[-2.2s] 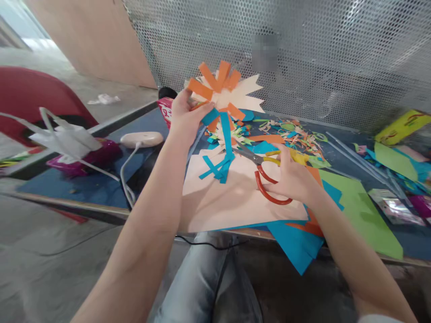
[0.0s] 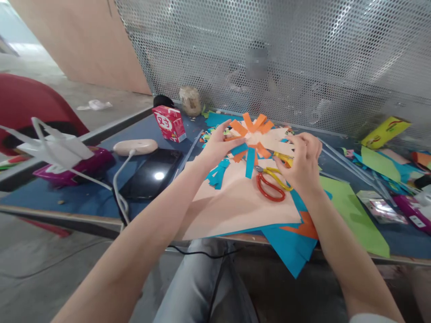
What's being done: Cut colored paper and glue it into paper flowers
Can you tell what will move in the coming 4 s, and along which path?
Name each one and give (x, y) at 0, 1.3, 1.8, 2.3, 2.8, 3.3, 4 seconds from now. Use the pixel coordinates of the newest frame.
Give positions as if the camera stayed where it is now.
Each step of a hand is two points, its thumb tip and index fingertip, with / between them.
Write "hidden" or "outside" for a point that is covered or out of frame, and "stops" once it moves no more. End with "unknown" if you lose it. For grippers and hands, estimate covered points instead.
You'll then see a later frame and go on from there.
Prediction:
paper flower with orange, blue and cream petals: (255, 140) (262, 158) (265, 158) (272, 159) (270, 163) stops
left hand: (247, 140)/(239, 122) (251, 152)/(253, 130) (256, 167)/(262, 132) (247, 187)/(249, 160) (249, 189)/(250, 168) (260, 189)/(265, 164) (266, 179)/(269, 162)
right hand: (277, 157)/(285, 137) (268, 163)/(277, 174) (269, 165)/(281, 175) (288, 162)/(281, 160) (288, 164)/(277, 165) (284, 166)/(277, 162) (280, 165)/(273, 164)

